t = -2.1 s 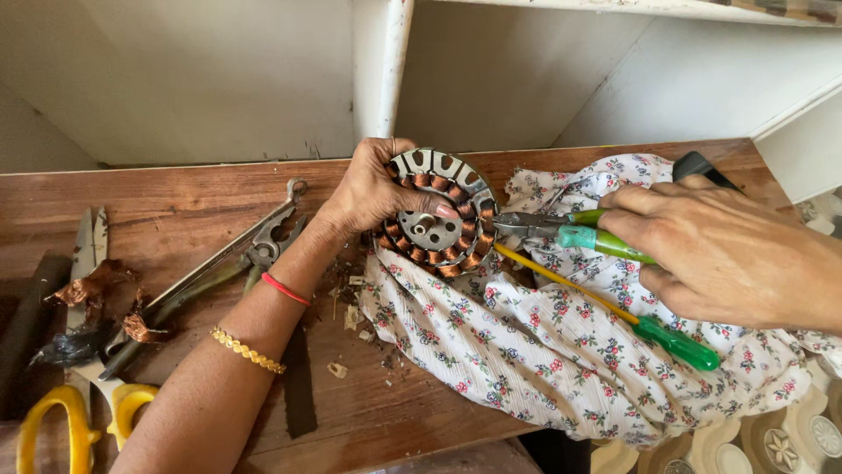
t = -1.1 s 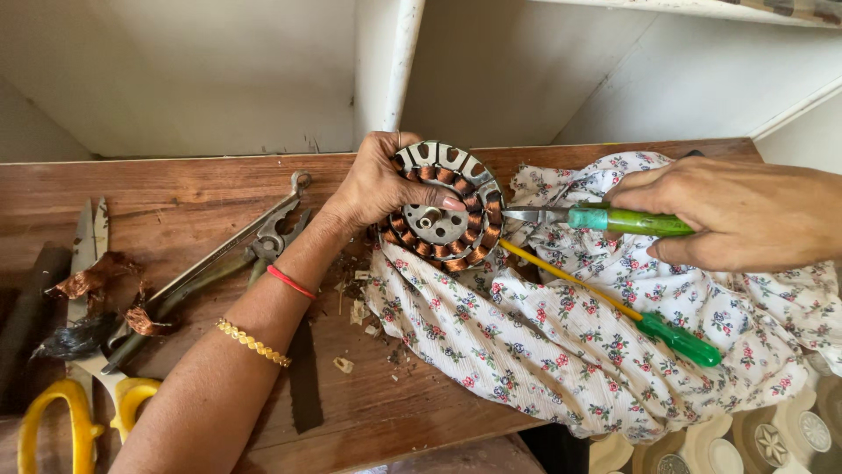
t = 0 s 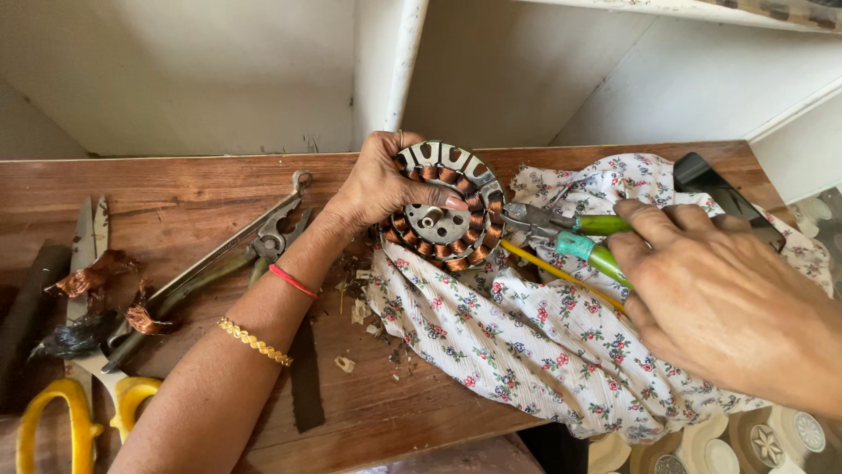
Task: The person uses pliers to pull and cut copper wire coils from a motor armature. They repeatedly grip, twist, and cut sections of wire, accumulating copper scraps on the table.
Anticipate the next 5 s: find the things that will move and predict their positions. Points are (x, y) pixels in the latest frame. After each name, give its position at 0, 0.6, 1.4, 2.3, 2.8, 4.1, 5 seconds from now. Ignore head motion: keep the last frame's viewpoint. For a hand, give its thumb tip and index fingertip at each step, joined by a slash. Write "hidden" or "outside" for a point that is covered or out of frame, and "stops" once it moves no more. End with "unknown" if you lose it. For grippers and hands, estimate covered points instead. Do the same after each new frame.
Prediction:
right hand: (650, 296)/(640, 243) (651, 292)/(645, 248) (655, 265)/(634, 231) (644, 270)/(623, 230) (660, 258)/(631, 220) (664, 276)/(629, 236) (667, 293)/(679, 289)

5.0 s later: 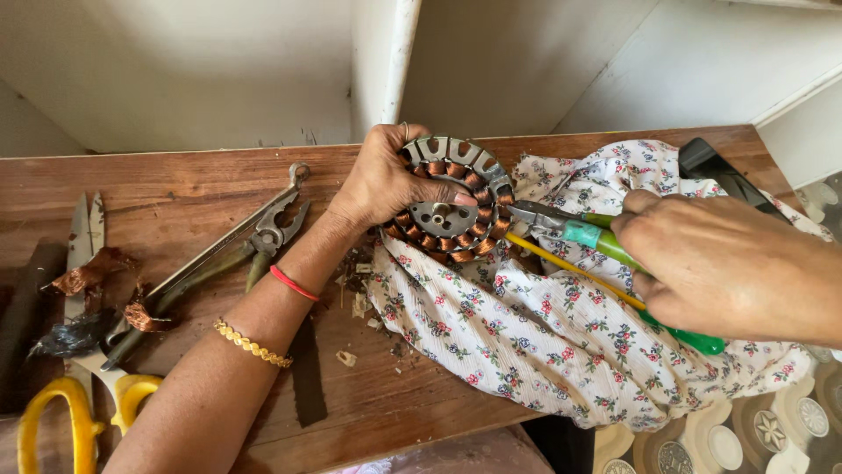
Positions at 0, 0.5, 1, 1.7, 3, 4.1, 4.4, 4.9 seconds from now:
green-handled cutting pliers: (583, 228) (585, 231) (589, 227) (596, 224) (603, 219) (587, 235) (590, 231) (592, 227)
left hand: (468, 196)/(463, 160) (470, 200)/(465, 157) (470, 201)/(463, 164) (475, 203)/(467, 161) (463, 198)/(461, 163) (476, 202)/(468, 162) stops
right hand: (670, 282)/(683, 277) (669, 271)/(670, 272) (653, 265)/(644, 208) (635, 259)/(633, 217) (667, 256)/(642, 227) (662, 295)/(676, 283) (674, 279)/(668, 258) (680, 266)/(651, 200)

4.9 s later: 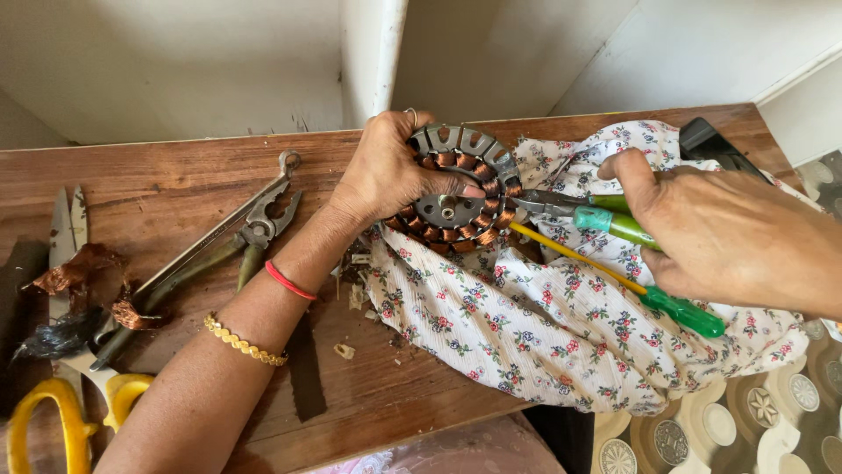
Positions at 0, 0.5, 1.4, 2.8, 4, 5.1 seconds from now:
green-handled cutting pliers: (592, 212) (601, 222) (590, 214) (598, 213) (598, 209) (603, 193)
right hand: (683, 251)/(653, 184) (676, 257)/(663, 209) (682, 268)/(671, 237) (638, 234)/(619, 200) (669, 244)/(632, 209) (635, 207)/(628, 159)

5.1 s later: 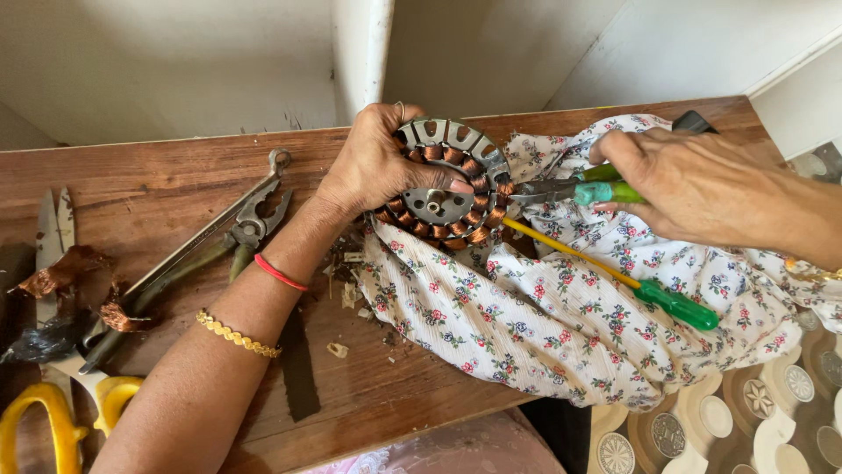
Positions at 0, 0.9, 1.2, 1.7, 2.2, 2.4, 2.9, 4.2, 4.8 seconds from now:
green-handled cutting pliers: (591, 187) (589, 204) (589, 199) (594, 213) (589, 213) (589, 215) (589, 203) (590, 207) (595, 229)
right hand: (623, 200)/(614, 153) (603, 222)/(610, 190) (640, 216)/(632, 176) (672, 252)/(639, 215) (663, 247)/(636, 211) (667, 249)/(634, 209) (633, 224)/(639, 182) (651, 232)/(635, 192) (666, 276)/(653, 244)

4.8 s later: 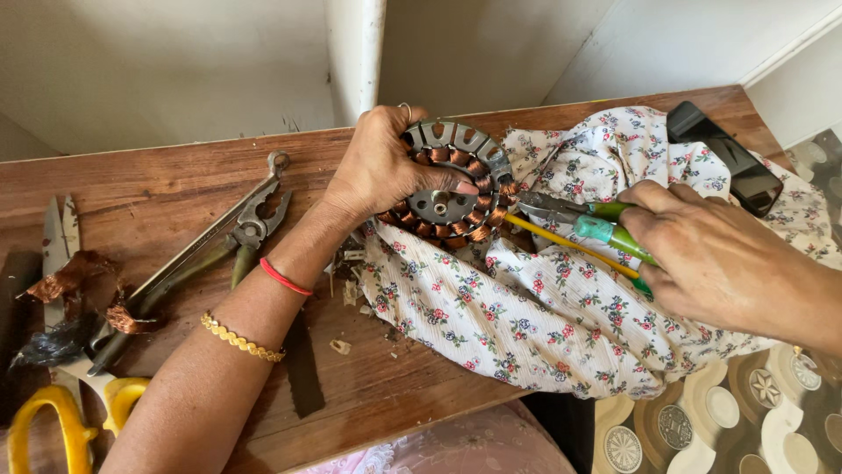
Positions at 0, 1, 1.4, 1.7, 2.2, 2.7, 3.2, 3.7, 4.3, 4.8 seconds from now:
green-handled cutting pliers: (593, 221) (583, 217) (583, 214) stops
right hand: (665, 267)/(651, 236) (657, 259)/(635, 219) (653, 259)/(628, 218) (652, 250)/(635, 209) (646, 237)/(631, 211) (592, 246)/(597, 220) (584, 241)/(589, 217) (645, 245)/(611, 218) (636, 252)/(603, 216) (618, 229)/(618, 209)

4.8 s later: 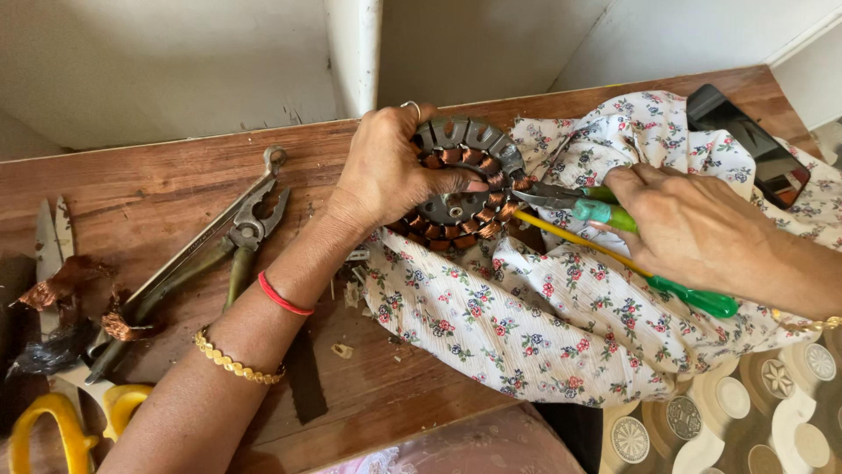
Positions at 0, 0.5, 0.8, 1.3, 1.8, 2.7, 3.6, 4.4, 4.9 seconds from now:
green-handled cutting pliers: (591, 204) (590, 207) (589, 209) (589, 205) (597, 204) (593, 206) (591, 205) (587, 213) (603, 217)
right hand: (632, 225)/(632, 204) (601, 233)/(608, 201) (596, 232)/(598, 203) (601, 230)/(598, 203) (661, 234)/(630, 206) (645, 234)/(616, 198) (572, 254)/(600, 195) (559, 248)/(587, 207) (645, 259)/(623, 226)

